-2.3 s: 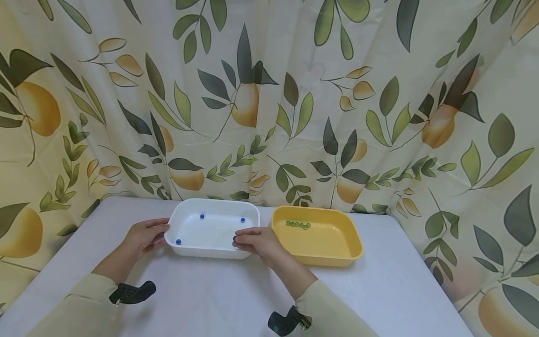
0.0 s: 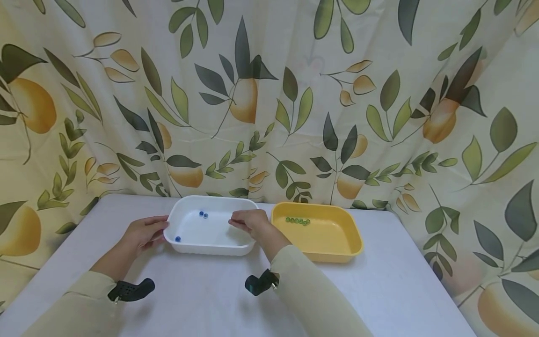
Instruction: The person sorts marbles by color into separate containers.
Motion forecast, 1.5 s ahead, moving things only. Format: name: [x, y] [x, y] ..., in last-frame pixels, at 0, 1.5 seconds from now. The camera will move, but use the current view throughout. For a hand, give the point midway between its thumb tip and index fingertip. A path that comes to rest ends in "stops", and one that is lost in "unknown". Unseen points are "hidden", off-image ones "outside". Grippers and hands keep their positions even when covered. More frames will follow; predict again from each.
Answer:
right hand: [243, 213] [278, 223]

